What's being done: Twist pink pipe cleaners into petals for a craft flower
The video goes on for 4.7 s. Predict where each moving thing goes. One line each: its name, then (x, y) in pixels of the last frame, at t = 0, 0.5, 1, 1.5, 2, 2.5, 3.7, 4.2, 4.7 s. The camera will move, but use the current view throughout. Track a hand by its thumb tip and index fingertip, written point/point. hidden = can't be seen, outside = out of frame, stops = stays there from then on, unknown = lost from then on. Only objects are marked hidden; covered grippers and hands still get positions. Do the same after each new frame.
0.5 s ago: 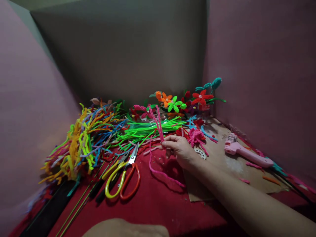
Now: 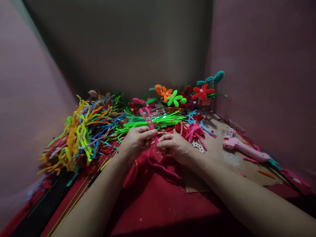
bent pink pipe cleaner: (155, 136) (155, 136) (155, 138) (157, 138) (156, 141) (154, 143) (157, 139) stops
left hand: (158, 131)/(153, 136) (160, 134)/(155, 139) (159, 136)/(155, 142) (158, 138)/(157, 139) (156, 144)/(155, 147) (157, 148)/(153, 152) (158, 145)/(154, 148) (157, 139)/(156, 142) (155, 140)/(152, 145)
right hand: (157, 146)/(160, 146) (156, 146)/(159, 146) (156, 145)/(159, 146) (158, 144)/(160, 145) (159, 149)/(162, 151) (161, 147)/(159, 152) (160, 147)/(159, 152) (159, 143)/(161, 148) (159, 140)/(158, 144)

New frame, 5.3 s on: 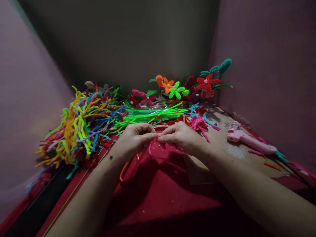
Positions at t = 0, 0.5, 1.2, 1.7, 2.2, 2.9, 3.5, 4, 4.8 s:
left hand: (159, 135)/(156, 138) (162, 131)/(157, 133) (161, 131)/(159, 135) (158, 130)/(156, 134) (158, 130)/(158, 132) (157, 132)/(156, 133) (156, 135)/(155, 137) (158, 137)/(155, 131) (157, 133)/(153, 135)
right hand: (160, 140)/(161, 146) (160, 137)/(160, 144) (159, 139)/(161, 143) (155, 139)/(159, 146) (158, 140)/(159, 146) (156, 145)/(155, 149) (156, 144)/(155, 150) (156, 147)/(162, 155) (155, 143)/(155, 150)

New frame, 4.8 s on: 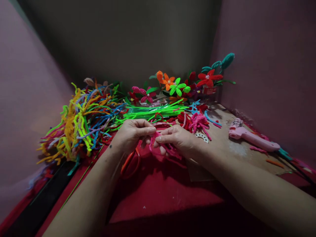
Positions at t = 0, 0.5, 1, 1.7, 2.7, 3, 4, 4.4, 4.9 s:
bent pink pipe cleaner: (155, 136) (154, 140) (169, 123) (163, 127) (163, 129) (162, 130) (165, 126) (165, 127) (163, 125)
left hand: (157, 130)/(153, 132) (158, 131)/(155, 133) (161, 132)/(168, 130) (161, 132)/(163, 132) (157, 134)/(157, 137) (157, 135)/(155, 137) (158, 137)/(164, 138) (162, 136)/(166, 124) (165, 131)/(158, 133)
right hand: (155, 140)/(156, 147) (156, 139)/(159, 142) (168, 123)/(170, 121) (165, 134)/(165, 131) (162, 136)/(165, 136) (163, 137)/(164, 135) (163, 134)/(166, 135) (164, 135)/(164, 135) (162, 132)/(161, 132)

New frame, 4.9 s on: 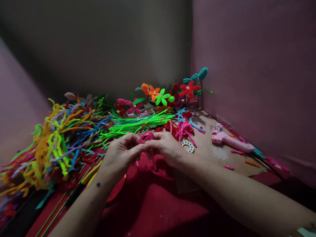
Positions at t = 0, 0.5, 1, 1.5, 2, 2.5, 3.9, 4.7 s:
left hand: (149, 145)/(142, 147) (149, 146)/(145, 145) (152, 153)/(150, 135) (146, 144)/(150, 134) (150, 147)/(151, 135) (147, 147)/(149, 143) (146, 145)/(147, 149) (146, 145)/(143, 145)
right hand: (145, 146)/(145, 146) (145, 141)/(144, 141) (145, 146)/(149, 146) (146, 143)/(148, 144) (149, 144)/(151, 142) (149, 137)/(149, 140) (146, 139)/(147, 144) (148, 133)/(152, 134)

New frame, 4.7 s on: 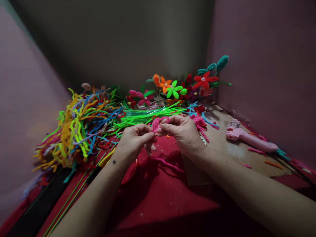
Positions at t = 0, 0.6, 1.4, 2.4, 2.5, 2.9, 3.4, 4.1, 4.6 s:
bent pink pipe cleaner: (157, 126) (158, 128) (158, 126) (162, 125) (161, 125) (156, 128) (153, 130) (153, 135) (151, 136)
left hand: (158, 135)/(155, 135) (158, 134)/(155, 136) (158, 132)/(156, 132) (159, 131)/(158, 131) (157, 131)/(156, 134) (151, 135)/(149, 138) (153, 130)/(153, 128) (154, 137)/(153, 133) (154, 142)/(151, 139)
right hand: (161, 124)/(165, 125) (160, 132)/(162, 131) (158, 128)/(161, 130) (157, 130)/(161, 131) (157, 132)/(159, 131) (157, 135)/(159, 133) (155, 135)/(159, 140) (156, 142)/(159, 148) (153, 146)/(158, 150)

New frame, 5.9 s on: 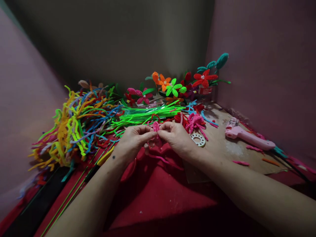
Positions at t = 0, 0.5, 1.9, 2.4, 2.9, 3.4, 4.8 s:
bent pink pipe cleaner: (156, 129) (157, 128) (153, 129) (153, 129) (152, 128) (152, 137) (151, 136)
left hand: (159, 134)/(157, 138) (158, 135)/(158, 136) (156, 131)/(157, 135) (157, 132)/(157, 136) (156, 131)/(153, 133) (154, 130)/(151, 134) (153, 127)/(148, 132)
right hand: (157, 133)/(160, 135) (159, 135)/(160, 136) (157, 136)/(158, 138) (157, 140)/(159, 142) (152, 136)/(152, 144) (151, 143)/(156, 150) (152, 140)/(160, 148)

